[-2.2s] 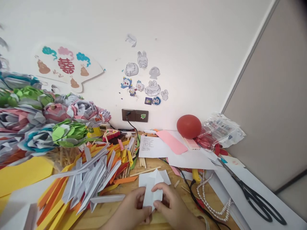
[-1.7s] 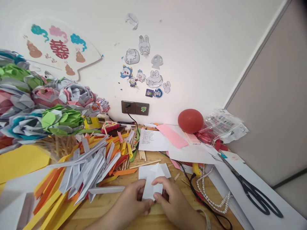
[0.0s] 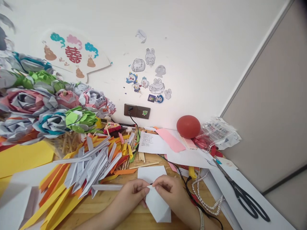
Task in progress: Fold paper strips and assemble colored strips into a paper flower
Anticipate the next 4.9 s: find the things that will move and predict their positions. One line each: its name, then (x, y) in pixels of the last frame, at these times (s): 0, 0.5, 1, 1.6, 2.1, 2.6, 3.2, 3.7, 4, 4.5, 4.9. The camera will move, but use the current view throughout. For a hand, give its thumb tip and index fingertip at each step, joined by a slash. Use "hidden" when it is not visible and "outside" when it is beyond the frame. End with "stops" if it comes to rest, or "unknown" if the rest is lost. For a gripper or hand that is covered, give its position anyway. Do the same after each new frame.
white folded paper sheet: (158, 204) (156, 206) (155, 211) (156, 209) (146, 184) (152, 186) (153, 188) (154, 189) stops
long white paper strip: (107, 187) (107, 187) (107, 187) (107, 187) (102, 187) (104, 186) (103, 191) (105, 199) (111, 194) stops
left hand: (155, 188)/(153, 194) (154, 187)/(151, 196) (154, 188)/(149, 200) (154, 188)/(147, 198) (143, 173)/(140, 180) (148, 178)/(146, 180) (150, 181)/(148, 181) (150, 180)/(147, 185) (152, 183)/(149, 185) (150, 184)/(146, 189) (152, 185)/(151, 191)
right hand: (158, 188)/(152, 189) (158, 190)/(152, 190) (155, 190)/(156, 194) (155, 189)/(156, 196) (154, 190)/(153, 182) (161, 180)/(159, 178) (161, 180)/(159, 182) (163, 181)/(158, 184) (160, 182)/(157, 182) (159, 183)/(155, 182) (159, 184)/(155, 182)

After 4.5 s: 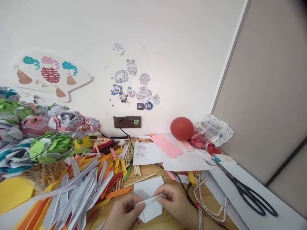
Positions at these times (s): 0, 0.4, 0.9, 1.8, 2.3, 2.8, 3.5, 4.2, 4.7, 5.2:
white folded paper sheet: (150, 208) (151, 209) (151, 210) (154, 218) (153, 214) (152, 210) (150, 205) (152, 192) (150, 193) (149, 192)
left hand: (147, 202)/(145, 209) (149, 203)/(149, 210) (149, 203)/(149, 209) (150, 210)/(151, 219) (149, 205)/(149, 213) (148, 201)/(148, 209) (146, 197)/(146, 204) (146, 204)/(143, 205) (144, 203)/(142, 199) (142, 203)/(141, 209)
right hand: (157, 198)/(154, 198) (158, 200)/(153, 198) (156, 200)/(153, 201) (157, 207)/(151, 207) (157, 202)/(152, 201) (158, 203)/(154, 198) (157, 203)/(154, 194) (159, 191)/(160, 188) (158, 200)/(158, 193) (159, 194)/(160, 198)

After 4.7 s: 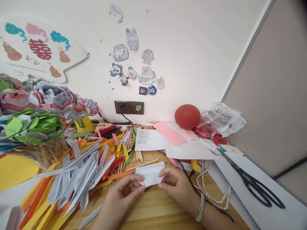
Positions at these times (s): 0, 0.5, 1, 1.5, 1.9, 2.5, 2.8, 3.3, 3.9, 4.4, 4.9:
white folded paper sheet: (151, 178) (149, 177) (150, 177) (150, 178) (150, 183) (149, 188) (149, 189) (149, 187) stops
left hand: (144, 187)/(143, 183) (142, 187)/(141, 192) (145, 187)/(142, 190) (146, 182)/(137, 179) (151, 188)/(144, 179) (156, 195)/(152, 194) (157, 193)/(149, 193) (156, 197)/(149, 195) (151, 187)/(150, 185) (150, 187)/(147, 188) (143, 181)/(147, 183)
right hand: (159, 185)/(159, 178) (160, 180)/(160, 184) (161, 180)/(162, 183) (160, 180)/(161, 171) (159, 183)/(158, 173) (157, 190)/(152, 180) (157, 192)/(152, 179) (156, 191)/(151, 181) (158, 182)/(155, 180) (155, 187)/(153, 184) (157, 183)/(155, 183)

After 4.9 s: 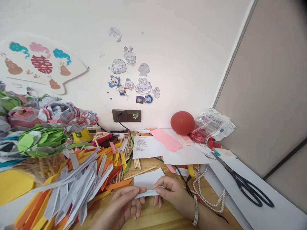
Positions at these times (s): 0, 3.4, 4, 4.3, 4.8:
yellow folded paper strip: hidden (123, 163) (129, 189) (126, 186) (123, 186)
left hand: (142, 190)/(146, 191) (121, 185)/(132, 184) (131, 187)/(131, 193) (131, 186)/(131, 196) (125, 185)/(135, 179)
right hand: (156, 191)/(154, 191) (133, 167)/(127, 157) (135, 188)/(135, 191) (134, 189)/(134, 191) (133, 195)/(130, 188)

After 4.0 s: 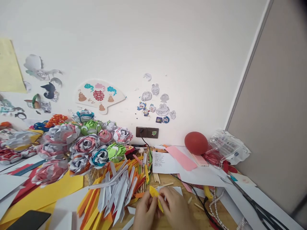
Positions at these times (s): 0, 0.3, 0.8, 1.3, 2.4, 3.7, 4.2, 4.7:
yellow folded paper strip: (156, 197) (154, 193) (152, 193) (157, 202) (163, 206) (154, 193) (161, 201) (156, 199)
left hand: (159, 194)/(157, 201) (159, 193)/(158, 204) (155, 192)/(159, 189) (158, 193)/(156, 203) (162, 203)/(164, 211) (161, 194)/(158, 201) (162, 197)/(161, 202) (162, 197)/(159, 202)
right hand: (161, 197)/(160, 199) (161, 197)/(160, 200) (161, 202)/(156, 196) (163, 201)/(158, 200) (144, 183)/(145, 182) (160, 197)/(160, 198) (163, 201)/(160, 196) (164, 199)/(162, 203)

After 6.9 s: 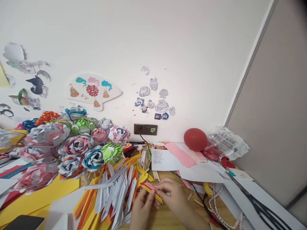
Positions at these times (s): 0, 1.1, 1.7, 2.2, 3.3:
yellow folded paper strip: (151, 194) hidden (150, 193) (152, 194) (156, 199)
pink folded paper strip: (152, 188) hidden (154, 192) (157, 194) hidden
green folded paper strip: hidden hidden (152, 179) (152, 185) hidden
right hand: (155, 190)/(151, 191) (138, 164)/(140, 167) (160, 178)/(155, 174) (163, 188)/(158, 185) (157, 204)/(150, 184)

